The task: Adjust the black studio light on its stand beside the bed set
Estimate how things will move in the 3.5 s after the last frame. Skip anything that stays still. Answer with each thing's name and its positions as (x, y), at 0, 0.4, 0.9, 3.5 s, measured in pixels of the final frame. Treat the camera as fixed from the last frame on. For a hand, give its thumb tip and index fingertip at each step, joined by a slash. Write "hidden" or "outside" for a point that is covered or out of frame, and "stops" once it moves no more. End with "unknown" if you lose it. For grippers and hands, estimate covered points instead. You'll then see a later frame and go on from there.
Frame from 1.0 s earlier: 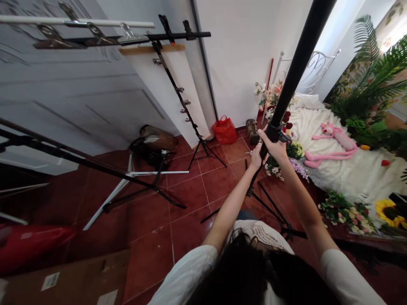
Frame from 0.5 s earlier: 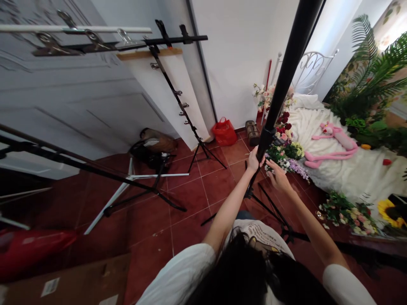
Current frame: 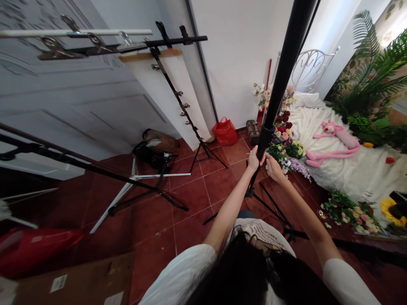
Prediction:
black red-striped studio light on stand: (359, 249) (359, 249) (359, 249) outside
left hand: (255, 143)/(262, 158) (256, 142)/(262, 158) (256, 142)/(263, 156) outside

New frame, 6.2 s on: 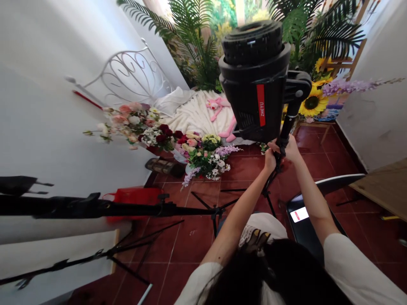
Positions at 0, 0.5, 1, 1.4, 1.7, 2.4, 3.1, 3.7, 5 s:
black light stand with dome reflector lamp: (83, 208) (83, 208) (83, 208) (83, 208) (83, 208) (83, 208) (83, 208) (83, 208) (96, 200)
black red-striped studio light on stand: (261, 89) (269, 58) (263, 63) (262, 63) (262, 62) (263, 62) (261, 61) (261, 63) (270, 167)
right hand: (266, 146)/(276, 142) (269, 130)/(277, 125) (279, 159)/(287, 159) (275, 170)/(285, 175) (278, 167)/(282, 176) (280, 167)/(286, 176) (276, 171)/(281, 174) (275, 166)/(285, 180) (228, 193)/(237, 195)

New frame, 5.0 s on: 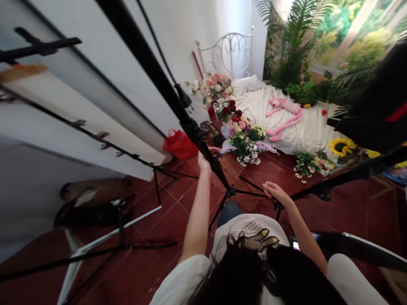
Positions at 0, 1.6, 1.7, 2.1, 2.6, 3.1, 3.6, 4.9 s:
black light stand with dome reflector lamp: (194, 133) (195, 129) (195, 129) (191, 130) (191, 130) (191, 131) (182, 132) (194, 141)
right hand: (263, 185)/(267, 191) (207, 154)/(217, 155) (209, 155)/(219, 156) (214, 151)/(219, 157) (215, 154)/(215, 153) (208, 149)/(215, 154) (175, 136)/(178, 130) (193, 159)/(199, 155)

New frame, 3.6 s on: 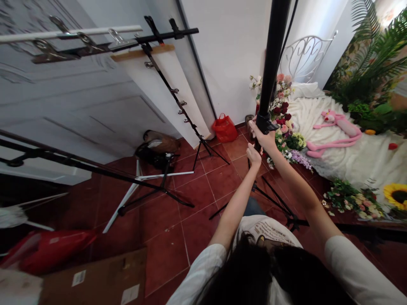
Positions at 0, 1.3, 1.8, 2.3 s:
black light stand with dome reflector lamp: (263, 122) (262, 132) (262, 130) (263, 127)
left hand: (248, 142)/(261, 151) (251, 146)/(259, 149) (251, 151)/(257, 153) (251, 152)/(256, 154)
right hand: (249, 123)/(248, 118) (247, 146)/(251, 145) (262, 155)/(260, 154) (265, 148)/(262, 147)

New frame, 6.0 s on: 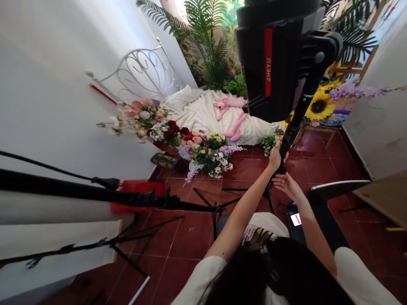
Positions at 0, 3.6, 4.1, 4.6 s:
right hand: (283, 171)/(276, 177) (272, 139)/(282, 139) (272, 137)/(282, 139) (284, 167)/(291, 164)

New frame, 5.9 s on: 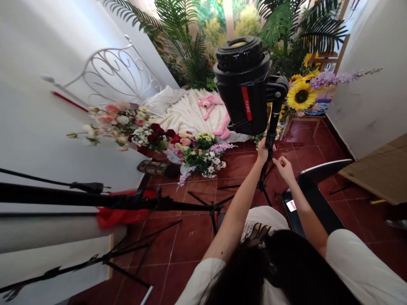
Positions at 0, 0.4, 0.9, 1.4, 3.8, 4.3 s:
black light stand with dome reflector lamp: (124, 202) (124, 202) (124, 202) (124, 202) (102, 190) (101, 190)
black red-striped studio light on stand: (246, 88) (244, 88) (244, 87) (247, 88) (263, 154) (263, 154)
left hand: (266, 135)/(271, 146) (267, 134)/(271, 147) (265, 135)/(270, 147) (234, 179)/(237, 183) (130, 205)/(158, 192) (130, 203)/(155, 190)
right hand: (272, 158)/(280, 166) (265, 156)/(276, 165) (266, 154)/(274, 166) (270, 160)/(272, 171) (153, 191)/(166, 188) (153, 193)/(158, 191)

